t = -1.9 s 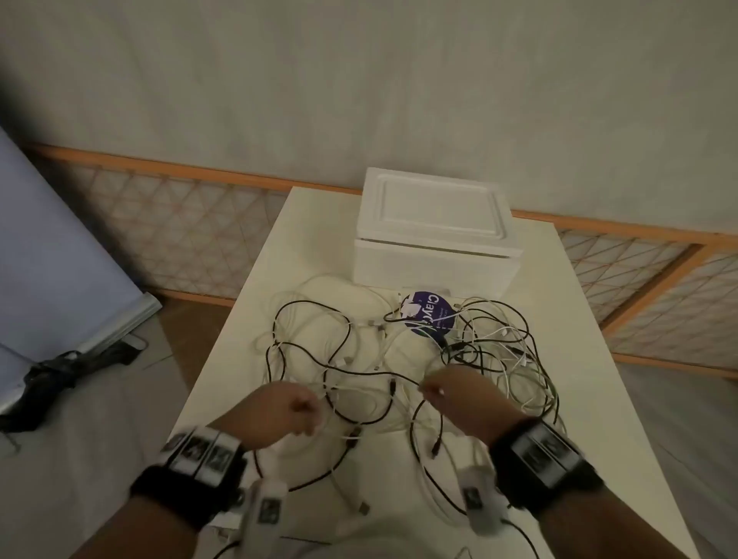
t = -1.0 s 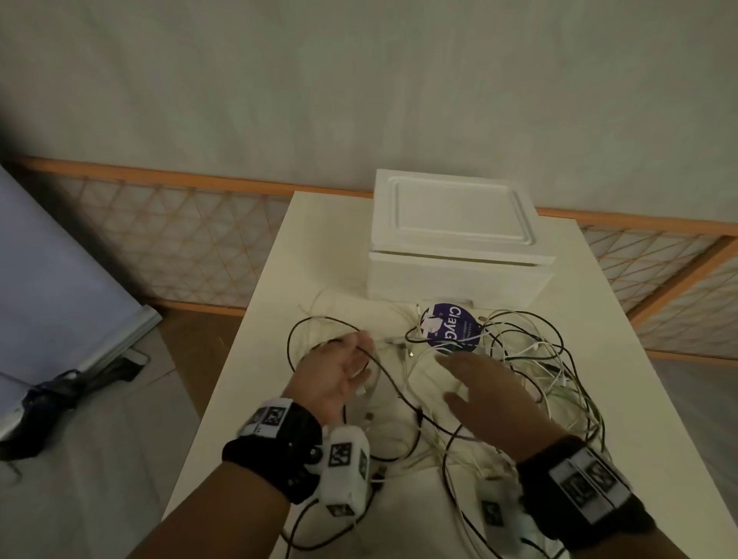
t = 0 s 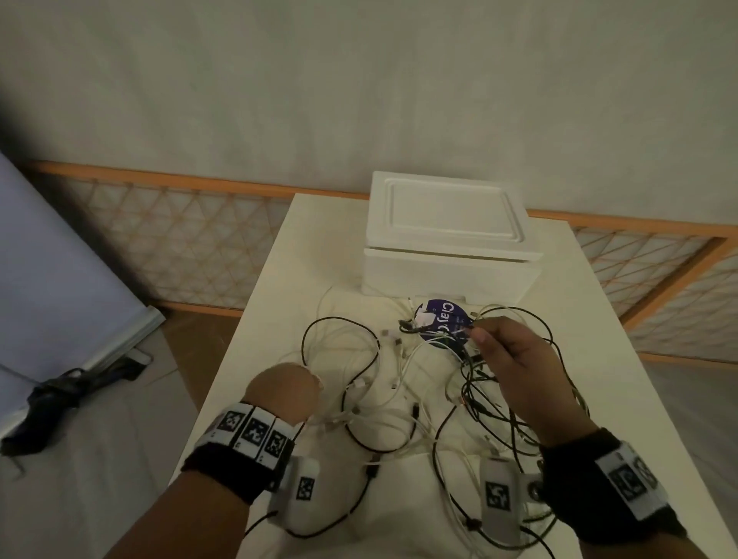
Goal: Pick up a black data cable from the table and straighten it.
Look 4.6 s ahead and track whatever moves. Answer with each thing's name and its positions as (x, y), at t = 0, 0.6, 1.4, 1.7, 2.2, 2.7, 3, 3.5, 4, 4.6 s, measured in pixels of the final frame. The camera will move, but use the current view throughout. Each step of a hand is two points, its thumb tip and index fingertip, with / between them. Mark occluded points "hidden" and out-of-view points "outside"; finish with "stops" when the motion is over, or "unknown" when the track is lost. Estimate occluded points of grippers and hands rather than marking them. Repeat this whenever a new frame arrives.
black data cable: (467, 352) (399, 359) (360, 342) (357, 355) (363, 360) (375, 413) (381, 439) (312, 483) (316, 501) (338, 466)
left hand: (305, 371)/(305, 375) (361, 306)/(384, 323) (345, 308)/(364, 312) (344, 312)/(382, 336) (270, 292)/(283, 320) (212, 356)/(213, 370) (218, 366)/(225, 386) (281, 386)/(274, 411) (282, 389)/(276, 414) (314, 387)/(322, 402)
right hand: (473, 330)/(464, 336) (409, 365)/(400, 361) (366, 340)/(372, 362) (358, 360)/(355, 373) (404, 374)/(399, 385) (498, 431)/(504, 453) (496, 432)/(524, 462) (347, 465)/(328, 460) (340, 483)/(341, 476) (372, 426)/(370, 427)

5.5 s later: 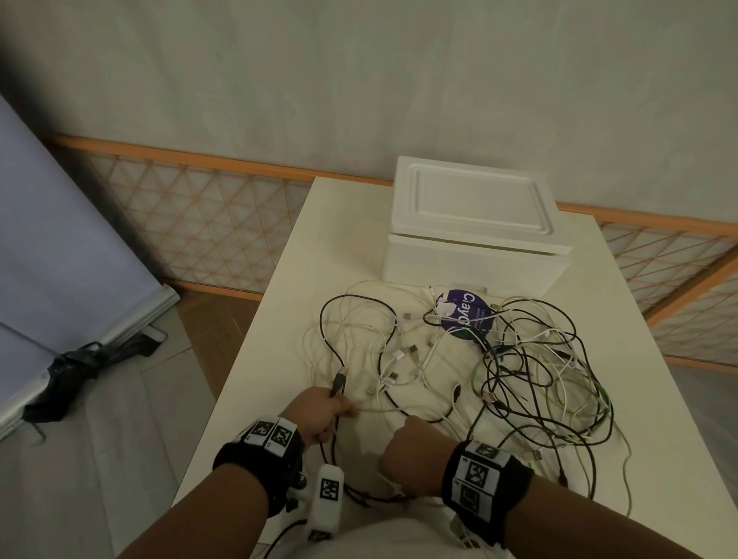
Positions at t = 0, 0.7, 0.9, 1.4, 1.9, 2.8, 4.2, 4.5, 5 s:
black data cable: (375, 499) (400, 438) (407, 442) (401, 457) (417, 423) (392, 431) (413, 410) (413, 411) (411, 447)
black data cable: (394, 323) (401, 356) (403, 329) (409, 361) (398, 388) (384, 287) (407, 311) (433, 255) (477, 273)
left hand: (346, 398)/(352, 414) (366, 338)/(381, 346) (359, 327)/(374, 334) (401, 334)/(410, 343) (388, 314)/(407, 322) (349, 301)/(353, 303) (408, 275)/(421, 285) (401, 288)/(401, 274) (381, 353)/(390, 326)
right hand: (401, 463)/(407, 467) (423, 362)/(416, 359) (438, 359)/(429, 355) (412, 307)/(401, 314) (382, 335)/(374, 336) (410, 321)/(426, 328) (403, 318)/(404, 289) (432, 297)/(424, 295) (534, 269)/(521, 262)

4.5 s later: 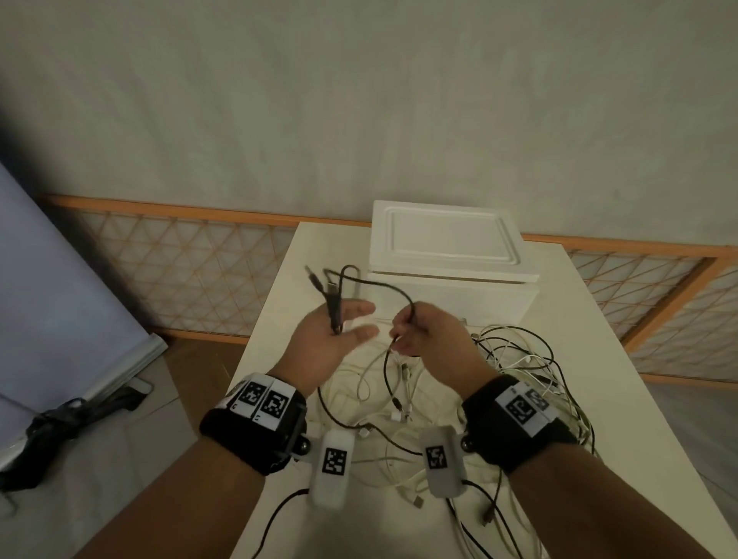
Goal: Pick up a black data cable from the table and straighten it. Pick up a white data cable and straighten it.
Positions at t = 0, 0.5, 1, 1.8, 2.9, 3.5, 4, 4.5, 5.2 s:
black data cable: (392, 444) (395, 483) (384, 491) (340, 375) (397, 451) (375, 485) (344, 481) (389, 445) (388, 422)
black data cable: (398, 292) (439, 302) (382, 469) (346, 376) (408, 448) (374, 481) (350, 471) (389, 433) (382, 407)
white data cable: hidden hidden hidden (365, 392) (365, 392) (365, 392) (359, 388) (377, 380) (361, 377)
left hand: (374, 324)/(375, 310) (362, 388)/(369, 361) (345, 318)/(349, 365) (234, 307)/(236, 347) (211, 403)/(228, 410) (319, 399)/(337, 396) (313, 405)/(301, 422) (371, 351)/(379, 351) (296, 285)/(306, 328)
right hand: (406, 330)/(397, 329) (495, 299)/(482, 293) (324, 424)/(336, 361) (390, 374)/(399, 394) (713, 352)/(730, 409) (385, 429)/(373, 422) (389, 404)/(381, 394) (374, 342)/(365, 330) (382, 387)/(389, 396)

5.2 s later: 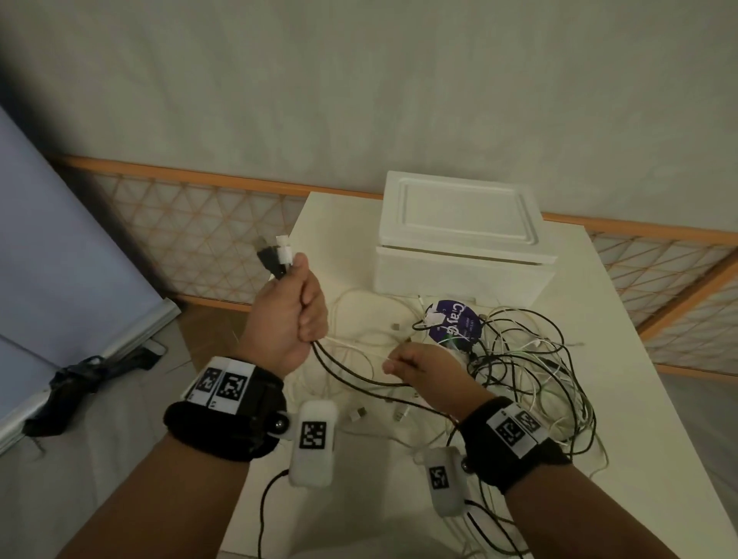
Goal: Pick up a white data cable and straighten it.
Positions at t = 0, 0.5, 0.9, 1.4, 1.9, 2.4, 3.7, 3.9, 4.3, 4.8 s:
black data cable: (386, 398) (398, 399) (393, 410) (407, 449) (415, 432) (406, 434) (397, 367) (397, 390) (382, 455) (354, 459)
black data cable: (381, 383) (398, 413) (394, 391) (414, 446) (419, 414) (406, 430) (409, 367) (408, 390) (389, 438) (354, 435)
white data cable: (363, 352) (394, 317) (380, 306) (495, 332) (504, 273) (581, 293) (403, 363) (409, 387) (389, 434) (350, 425)
left hand: (298, 254)/(307, 299) (401, 324)/(391, 320) (318, 248)/(329, 269) (416, 347)/(423, 338) (398, 281)/(400, 286) (383, 322)/(387, 334) (211, 308)/(217, 335) (266, 328)/(252, 350) (330, 364)/(344, 367) (314, 357)/(332, 387)
right hand: (383, 363)/(391, 372) (398, 329)/(397, 339) (417, 361)/(426, 373) (418, 312)/(421, 313) (404, 362)/(400, 361) (465, 280)/(459, 286) (567, 324)/(603, 373) (573, 351)/(601, 388) (430, 372)/(418, 369) (367, 402)/(362, 402)

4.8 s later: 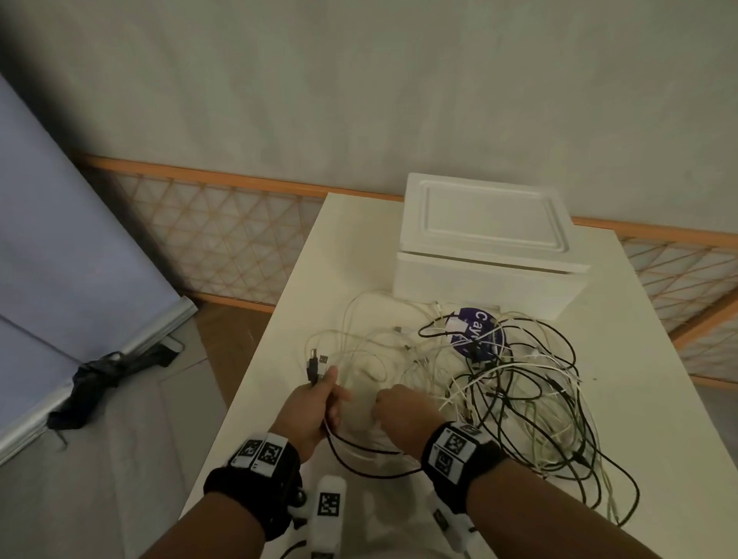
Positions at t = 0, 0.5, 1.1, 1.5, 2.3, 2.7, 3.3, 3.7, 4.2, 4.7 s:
black data cable: (375, 476) (394, 471) (393, 462) (411, 441) (418, 397) (400, 369) (405, 437) (412, 441) (388, 423) (405, 438)
black data cable: (375, 451) (401, 450) (401, 436) (411, 432) (418, 393) (403, 362) (419, 424) (420, 428) (395, 420) (412, 436)
white data cable: (369, 437) (403, 419) (394, 445) (384, 400) (385, 407) (385, 405) (396, 413) (400, 422) (382, 411) (399, 422)
light green data cable: (369, 386) (410, 397) (391, 386) (378, 414) (385, 425) (366, 415) (391, 382) (392, 396) (373, 313) (358, 343)
left hand: (334, 367)/(352, 400) (396, 369)/(407, 370) (379, 327)/(388, 336) (375, 312)/(398, 315) (399, 330)/(415, 340) (339, 297)/(368, 311) (388, 317)/(409, 321) (396, 315)/(422, 320) (344, 286)/(339, 310) (384, 298)/(389, 309)
right hand: (387, 415)/(381, 413) (399, 357)/(396, 349) (392, 337)/(403, 311) (372, 351)/(366, 356) (386, 357)/(393, 372) (431, 375)/(444, 400) (391, 333)/(387, 327) (383, 345)/(378, 348) (418, 335)/(418, 346) (376, 352)/(377, 339)

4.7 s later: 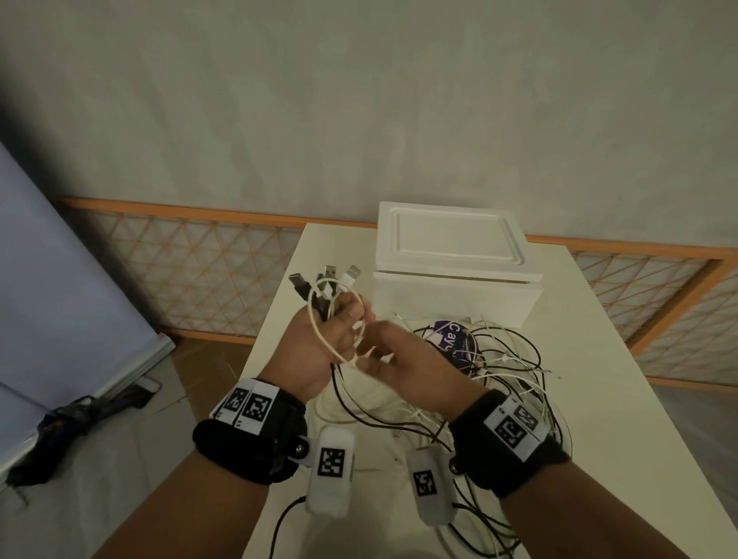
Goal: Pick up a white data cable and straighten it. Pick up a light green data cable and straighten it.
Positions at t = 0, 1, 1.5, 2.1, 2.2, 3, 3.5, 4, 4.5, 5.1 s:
black data cable: (386, 426) (364, 382) (384, 488) (381, 485) (382, 490) (391, 382) (485, 384) (466, 446) (469, 456) (459, 393)
black data cable: (392, 424) (375, 381) (402, 438) (397, 440) (397, 441) (403, 380) (498, 383) (472, 443) (473, 458) (469, 391)
white data cable: (381, 413) (376, 367) (379, 415) (377, 413) (378, 416) (391, 378) (485, 380) (482, 434) (477, 452) (468, 383)
light green data cable: (340, 346) (318, 307) (392, 341) (402, 363) (390, 373) (409, 375) (497, 377) (489, 425) (481, 449) (479, 382)
left hand: (361, 304)/(366, 312) (210, 246)/(204, 253) (371, 321)/(377, 313) (345, 313)/(351, 317) (340, 308)/(345, 320) (209, 330)/(205, 354) (299, 345)/(299, 370) (423, 377)/(434, 380) (470, 402)/(476, 410) (275, 336)/(274, 371)
right hand: (357, 354)/(358, 343) (441, 358)/(445, 381) (415, 333)/(434, 352) (545, 367)/(548, 373) (536, 364)/(539, 350) (544, 341)/(575, 383) (715, 323)/(720, 362) (508, 361)/(497, 338) (433, 396)/(425, 350) (575, 382)/(601, 384)

